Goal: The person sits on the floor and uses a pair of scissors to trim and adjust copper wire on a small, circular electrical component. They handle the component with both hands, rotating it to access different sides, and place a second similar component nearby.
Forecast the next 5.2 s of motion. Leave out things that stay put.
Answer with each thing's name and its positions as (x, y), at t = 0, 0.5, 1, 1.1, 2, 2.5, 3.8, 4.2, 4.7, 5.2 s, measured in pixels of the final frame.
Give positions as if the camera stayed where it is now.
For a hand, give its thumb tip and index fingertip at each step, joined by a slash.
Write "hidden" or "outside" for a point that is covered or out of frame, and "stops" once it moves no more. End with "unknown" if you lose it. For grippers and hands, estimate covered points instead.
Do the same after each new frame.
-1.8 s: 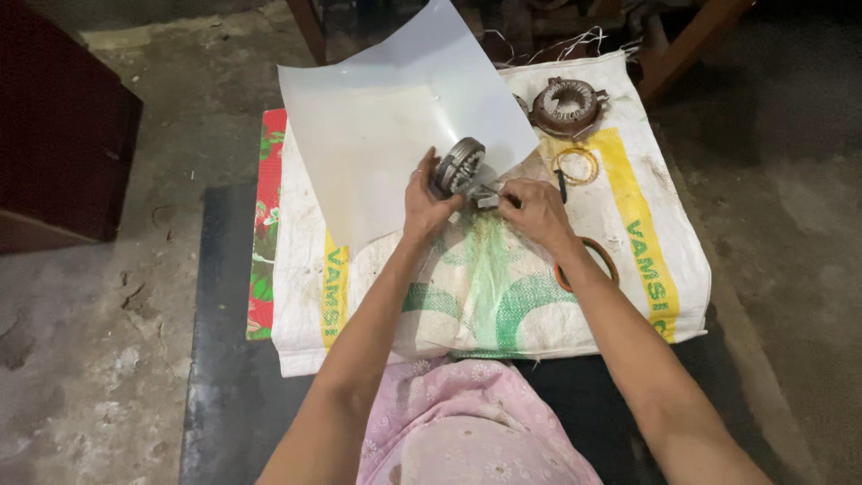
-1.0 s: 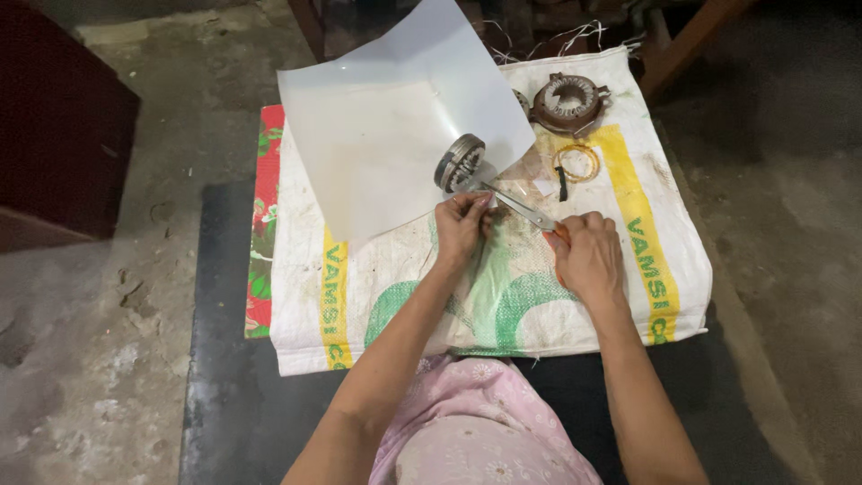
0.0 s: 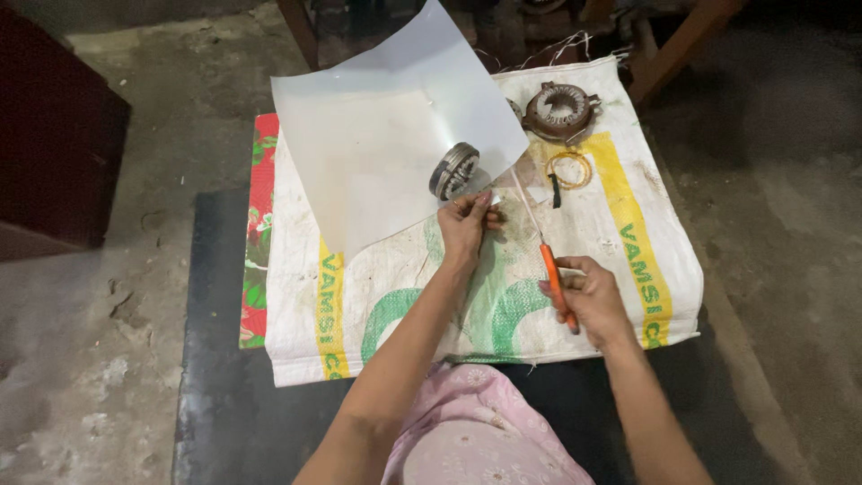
orange-handled scissors: (545, 252) (529, 252) (523, 246) (521, 244) (520, 245) (521, 245) (545, 234) (547, 238) (543, 243) (544, 248)
left hand: (487, 195)/(492, 200) (492, 196)/(498, 199) (494, 197)/(500, 198) (494, 197)/(499, 198) (497, 197)/(502, 202) (497, 196)/(502, 200) (498, 205)/(500, 201) (496, 202)/(500, 198) (497, 203)/(494, 187) (498, 204)/(494, 181)
right hand: (544, 288)/(554, 267) (538, 290)/(541, 270) (531, 284)/(535, 265) (527, 283)/(533, 263) (526, 282)/(529, 264) (527, 282)/(525, 264) (556, 269)/(557, 243) (560, 275)/(560, 247) (555, 277)/(556, 252) (556, 287)/(564, 256)

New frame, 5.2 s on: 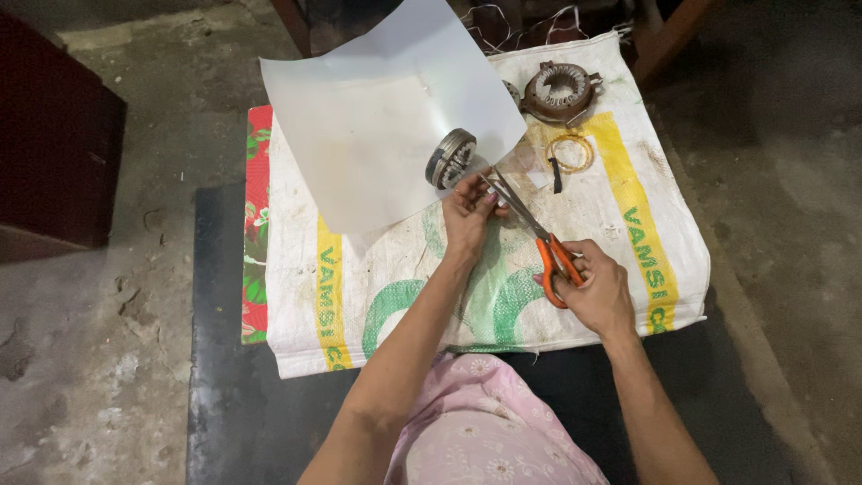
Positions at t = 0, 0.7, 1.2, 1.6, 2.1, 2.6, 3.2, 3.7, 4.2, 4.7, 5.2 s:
left hand: (495, 194)/(490, 170) (496, 195)/(474, 160) (494, 197)/(475, 160) (495, 195)/(476, 159) (493, 195)/(475, 159) (498, 197)/(499, 184) (498, 196)/(498, 180) (495, 194)/(494, 182) (496, 195)/(497, 183) stops
right hand: (556, 278)/(563, 246) (553, 276)/(556, 249) (555, 275)/(558, 248) (558, 276)/(556, 247) (557, 277)/(554, 250) (555, 280)/(554, 252) (550, 279)/(550, 250) (549, 277)/(548, 251) (542, 276)/(543, 254) stops

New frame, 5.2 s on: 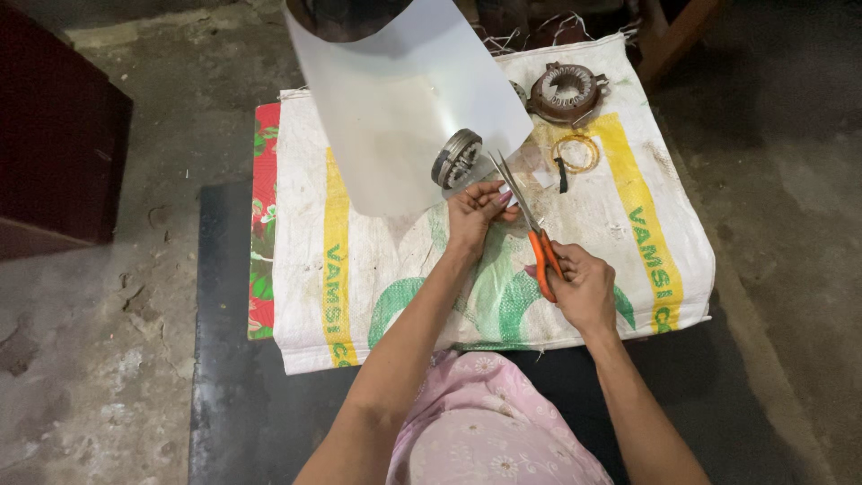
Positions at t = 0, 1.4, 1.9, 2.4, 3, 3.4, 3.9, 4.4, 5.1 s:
orange-handled scissors: (535, 232) (536, 235) (530, 274) stops
small white insulation strip: (506, 191) (495, 200) (478, 233) (470, 223) (478, 176) hidden hidden hidden hidden
left hand: (504, 196)/(504, 185) (488, 206)/(494, 184) (470, 225)/(463, 156) (457, 214)/(456, 201) (416, 151)/(436, 170) (423, 151)/(437, 177) (426, 148)/(443, 171) stops
right hand: (544, 267)/(545, 247) (533, 270)/(552, 250) (482, 243)/(483, 224) (478, 227)/(486, 220) (489, 174)/(486, 170) (492, 175)/(484, 171) (491, 175)/(483, 173) (494, 173)/(489, 170) (496, 169)/(486, 169)

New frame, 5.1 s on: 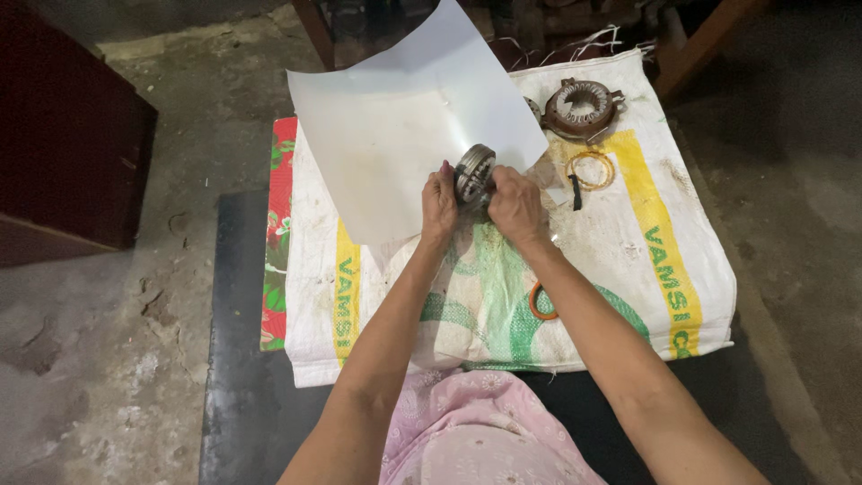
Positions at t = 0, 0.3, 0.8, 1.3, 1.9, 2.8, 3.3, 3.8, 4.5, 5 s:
left hand: (444, 162)/(456, 188) (444, 163)/(457, 187) (444, 165)/(460, 185) (441, 164)/(457, 187) (460, 170)/(460, 164) (456, 164)/(456, 157) (457, 165)/(462, 160) (458, 164)/(468, 175) (457, 165)/(462, 171) (454, 167)/(456, 162)
right hand: (508, 186)/(499, 185) (502, 185)/(499, 179) (507, 195)/(504, 196) (500, 194)/(499, 191) (508, 186)/(505, 176) (490, 214)/(499, 182) (487, 218)/(496, 182) (485, 224)/(498, 184) (492, 214)/(495, 184) (491, 218)/(493, 187)

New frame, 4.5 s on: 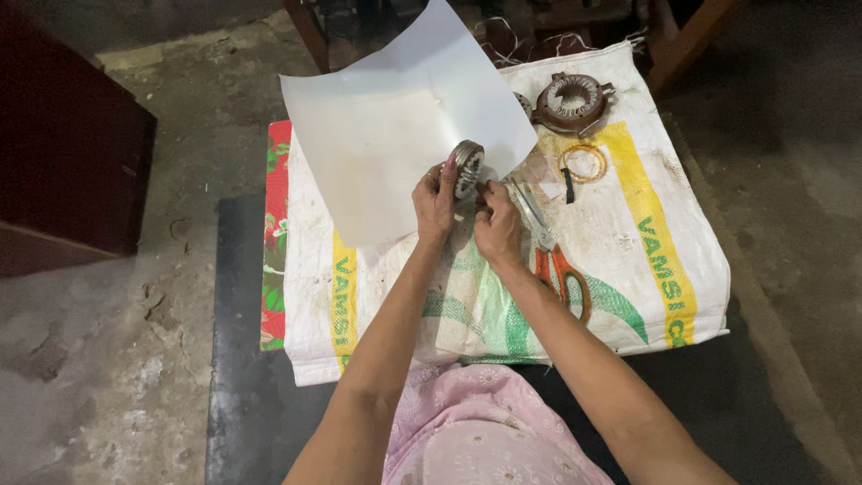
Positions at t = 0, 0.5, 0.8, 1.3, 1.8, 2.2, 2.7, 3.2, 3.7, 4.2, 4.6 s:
left hand: (450, 161)/(456, 167) (447, 164)/(449, 159) (447, 166)/(450, 158) (447, 164)/(451, 158) (446, 166)/(446, 153) (449, 164)/(452, 158) (442, 165)/(448, 173) (460, 141)/(467, 170) (455, 146)/(451, 156) (442, 154)/(453, 159) (450, 133)/(453, 158)
right hand: (486, 210)/(488, 180) (485, 214)/(487, 183) (484, 214)/(483, 184) (483, 216)/(484, 183) (484, 211)/(493, 171) (481, 212)/(496, 170) (485, 215)/(498, 173) (484, 217)/(497, 174) (480, 219)/(490, 177) (481, 214)/(490, 174) (485, 207)/(500, 168)

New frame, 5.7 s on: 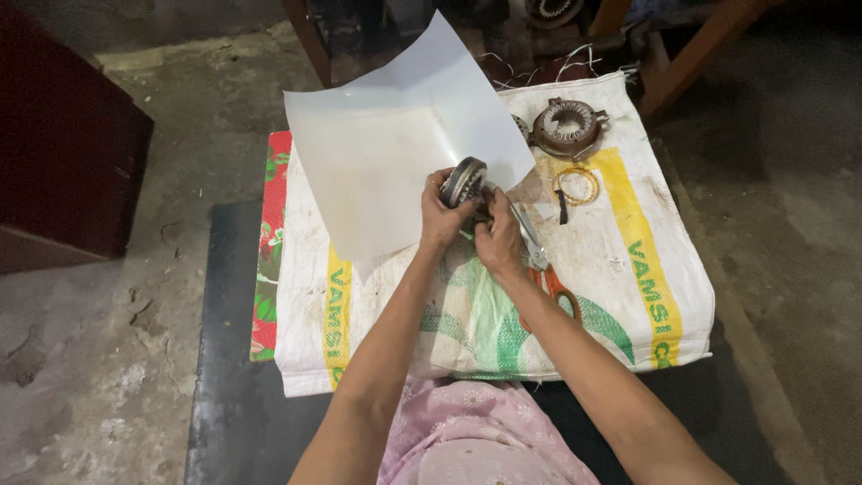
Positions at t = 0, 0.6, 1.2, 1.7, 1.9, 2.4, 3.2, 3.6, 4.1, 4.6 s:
left hand: (474, 201)/(458, 170) (478, 161)/(442, 159) (460, 174)/(438, 161) (465, 173)/(436, 164) (464, 174)/(439, 165) (464, 174)/(441, 163) (464, 173)/(450, 165) (464, 172)/(452, 164) (467, 169)/(462, 167) (463, 172)/(451, 163)

